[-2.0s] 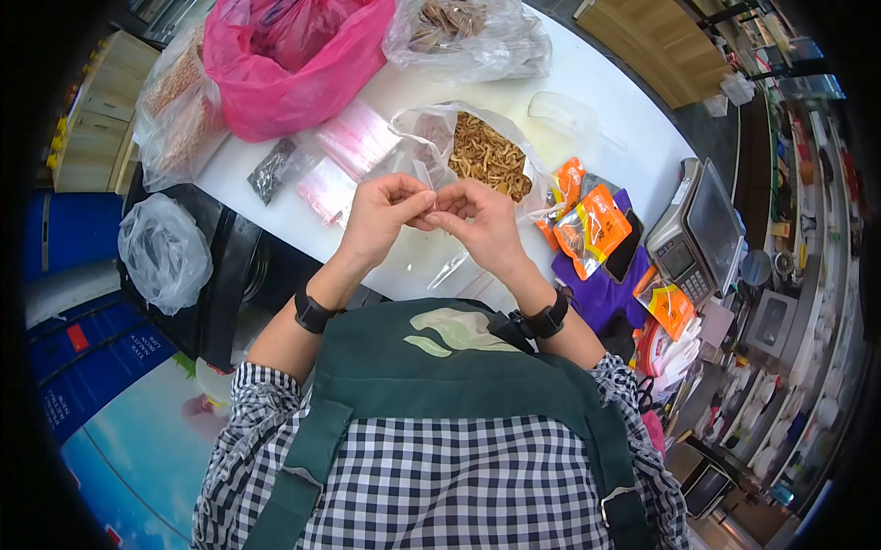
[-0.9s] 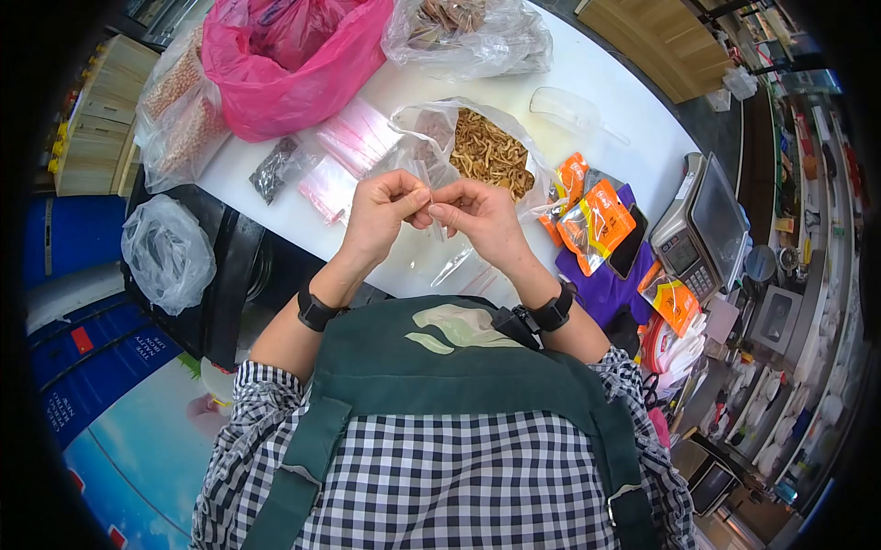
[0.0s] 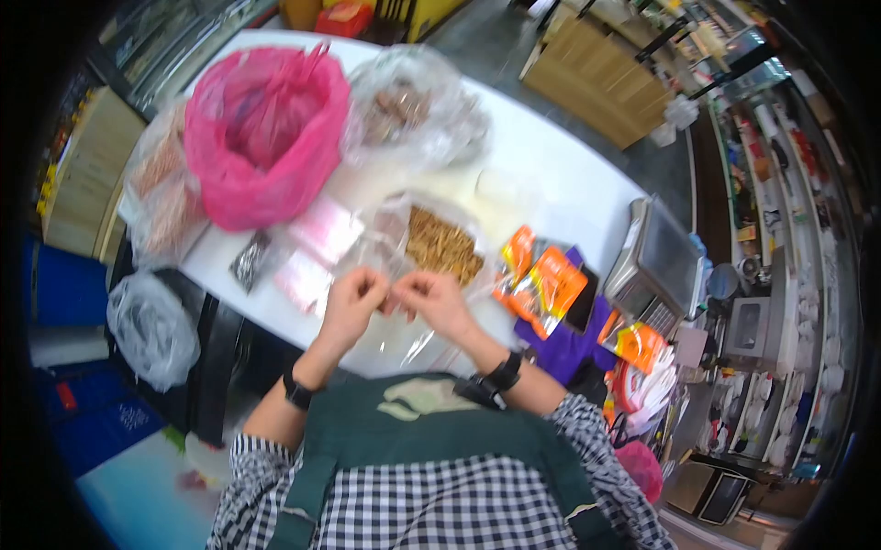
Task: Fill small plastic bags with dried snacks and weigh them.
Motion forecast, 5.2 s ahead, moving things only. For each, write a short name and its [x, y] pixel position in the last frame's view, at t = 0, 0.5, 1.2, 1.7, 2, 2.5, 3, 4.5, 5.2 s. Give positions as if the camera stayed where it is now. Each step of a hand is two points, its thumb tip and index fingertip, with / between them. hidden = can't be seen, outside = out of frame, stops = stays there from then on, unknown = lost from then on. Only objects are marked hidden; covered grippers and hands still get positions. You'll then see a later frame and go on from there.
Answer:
small clear zip bag: [392, 286] [397, 265] [397, 268] [400, 268] [393, 267] [399, 269] [398, 292] [432, 246] [456, 234]
left hand: [393, 267]/[390, 279] [390, 256]/[388, 264] [393, 266]/[391, 275] [386, 275]/[379, 280] [382, 268]/[377, 251] [368, 275]/[391, 260] [393, 301]/[412, 282] [427, 250]/[435, 242] [447, 243]/[465, 220]
right hand: [402, 275]/[399, 280] [398, 268]/[402, 265] [403, 274]/[406, 275] [410, 267]/[415, 270] [409, 267]/[415, 267] [422, 264]/[420, 258] [414, 324]/[406, 313] [465, 250]/[459, 217] [472, 217]/[479, 202]

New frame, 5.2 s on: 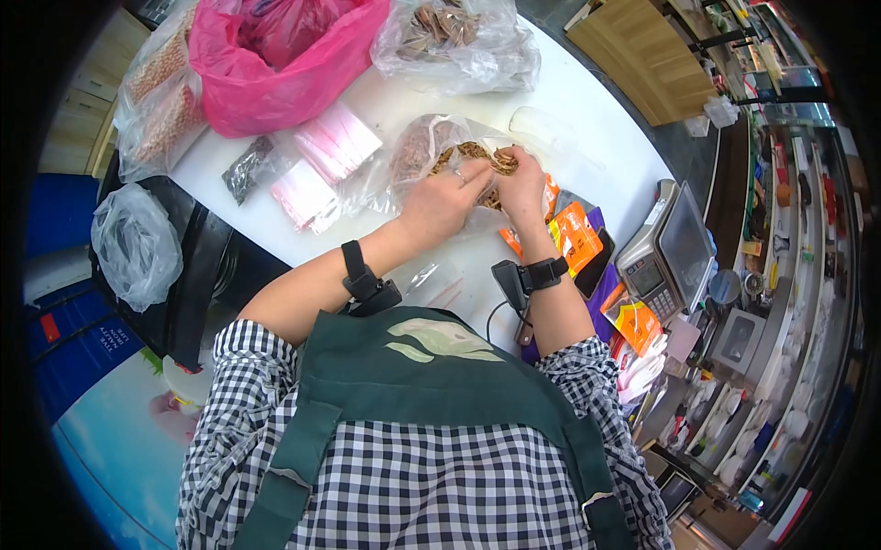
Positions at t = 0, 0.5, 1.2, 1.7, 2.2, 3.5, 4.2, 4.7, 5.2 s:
small clear zip bag: [475, 186] [476, 168] [472, 165] [473, 156] [471, 152] [470, 158] [479, 172] [473, 160] [475, 156]
left hand: [463, 194]/[488, 173] [462, 175]/[480, 145] [462, 171]/[472, 136] [457, 164]/[469, 130] [444, 157]/[464, 120] [449, 179]/[475, 145] [461, 177]/[492, 144] [459, 171]/[476, 135] [462, 165]/[479, 129]
right hand: [491, 171]/[501, 156] [475, 181]/[482, 161] [486, 159]/[486, 140] [494, 158]/[495, 145] [495, 168]/[492, 160] [455, 202]/[459, 175] [485, 174]/[489, 153] [478, 157]/[492, 143] [488, 157]/[486, 136]

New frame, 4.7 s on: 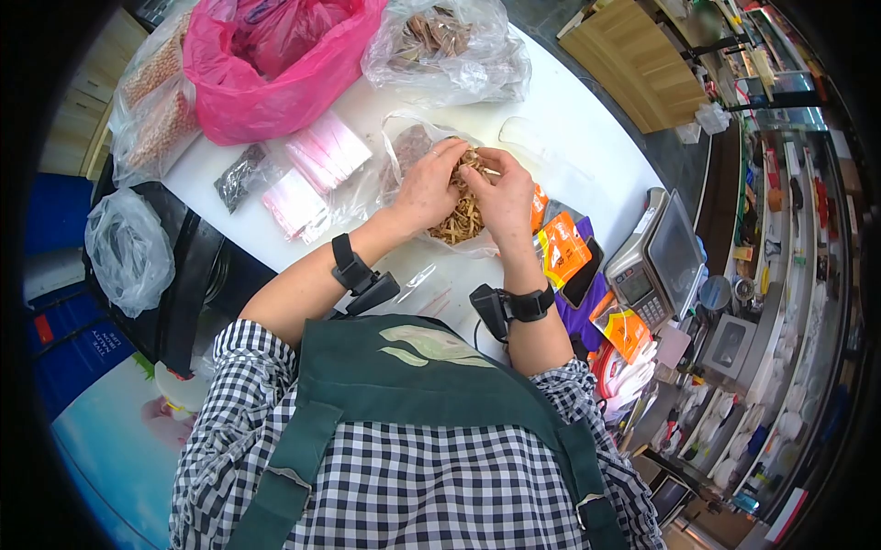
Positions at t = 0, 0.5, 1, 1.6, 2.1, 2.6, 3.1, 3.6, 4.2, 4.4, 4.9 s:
left hand: [447, 182]/[465, 146] [450, 177]/[467, 140] [435, 170]/[460, 133] [434, 172]/[459, 136] [436, 173]/[459, 139] [448, 179]/[465, 141] [448, 173]/[465, 138] [448, 168]/[461, 141] [434, 157]/[437, 155] [433, 165]/[444, 163] [435, 167]/[455, 145]
right hand: [466, 168]/[480, 155] [476, 169]/[474, 149] [451, 225]/[461, 177] [460, 219]/[457, 188] [471, 192]/[470, 178] [472, 152]/[471, 151] [489, 159]/[483, 149] [475, 178]/[476, 181] [483, 178]/[486, 183] [477, 178]/[473, 181] [435, 225]/[445, 186]

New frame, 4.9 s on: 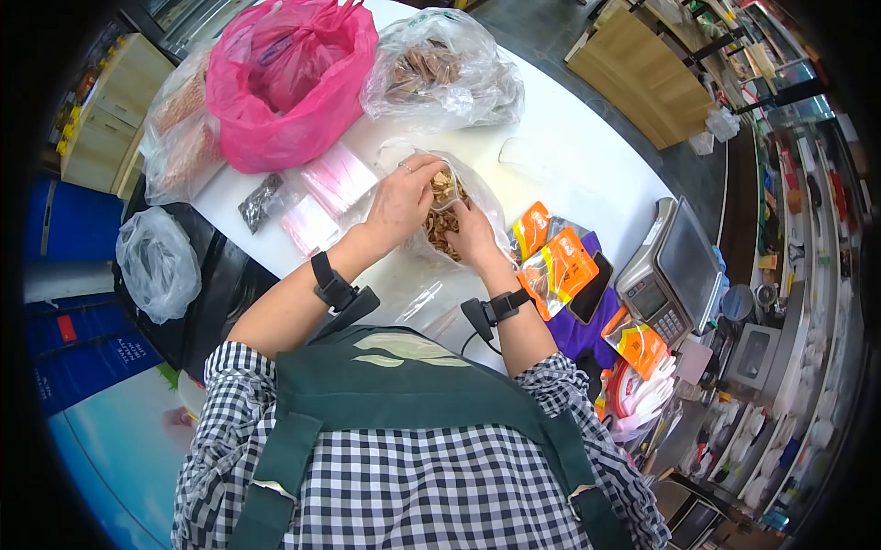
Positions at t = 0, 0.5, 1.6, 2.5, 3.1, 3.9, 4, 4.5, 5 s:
small clear zip bag: [443, 188] [449, 184] [445, 185] [446, 194] [445, 182] [435, 196] [432, 196] [435, 200] [710, 245]
left hand: [425, 186]/[441, 165] [430, 183]/[451, 162] [434, 188]/[454, 160] [439, 174]/[437, 137] [437, 228]/[450, 179] [444, 205]/[450, 186] [440, 201]/[448, 186] [424, 174]/[445, 180] [387, 200]/[401, 197]
right hand: [437, 244]/[446, 207] [461, 226]/[463, 209] [456, 188]/[455, 161] [475, 185]/[479, 181] [492, 174]/[492, 176] [473, 183]/[474, 182] [472, 183]/[472, 183] [475, 188]/[476, 187] [708, 252]/[708, 254]

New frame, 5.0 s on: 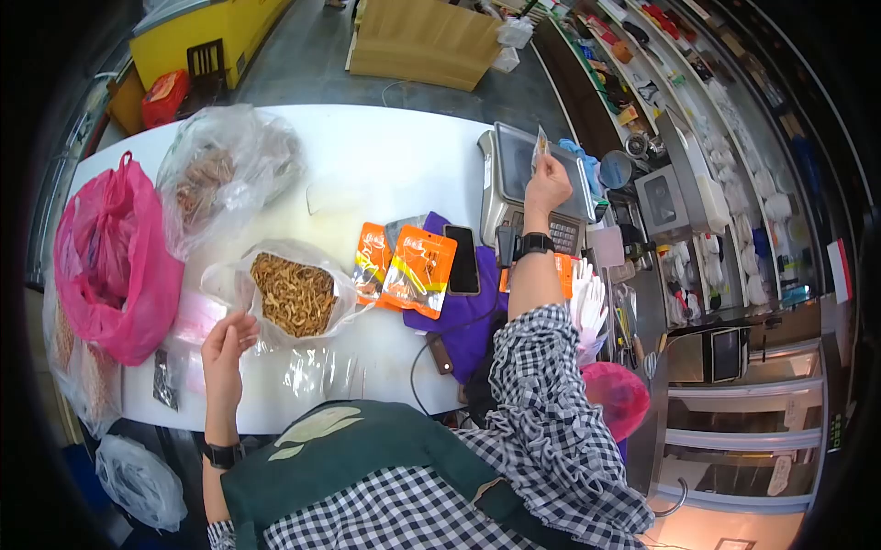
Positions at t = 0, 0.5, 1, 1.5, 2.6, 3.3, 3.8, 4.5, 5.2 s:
small clear zip bag: [540, 148] [532, 171] [533, 176] [532, 176] [303, 212] [262, 306] [234, 277] [258, 278] [258, 288]
left hand: [232, 319]/[242, 307] [239, 330]/[247, 318] [245, 332]/[252, 317] [245, 335]/[251, 320] [258, 291]/[239, 253] [245, 297]/[246, 298] [229, 280]/[231, 253] [255, 285]/[260, 258] [265, 283]/[263, 255]
right hand: [543, 155]/[545, 157] [512, 188]/[513, 183] [460, 195]/[465, 193] [539, 183]/[512, 197] [368, 182]/[358, 206] [309, 304]/[294, 277] [322, 305]/[302, 282] [303, 274]/[296, 258] [266, 282]/[256, 269]

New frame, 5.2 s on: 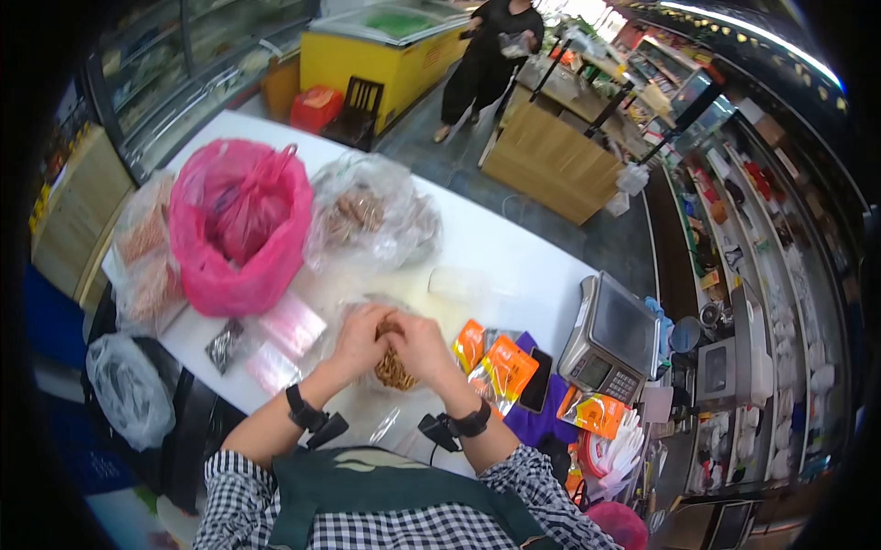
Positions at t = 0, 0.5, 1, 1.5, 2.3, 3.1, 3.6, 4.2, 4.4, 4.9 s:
left hand: [384, 334]/[394, 312] [378, 359]/[395, 356] [363, 358]/[372, 358] [362, 352]/[372, 354] [363, 351]/[372, 352] [371, 349]/[379, 350] [365, 352]/[374, 350] [365, 350]/[375, 347] [367, 345]/[378, 343] [371, 342]/[383, 336]
right hand: [390, 335]/[385, 320] [514, 295]/[510, 293] [609, 362]/[614, 362] [596, 378]/[603, 379] [600, 379]/[606, 381] [583, 347]/[586, 345] [532, 314]/[533, 311] [587, 343]/[589, 340] [556, 320]/[561, 317] [410, 338]/[413, 332]

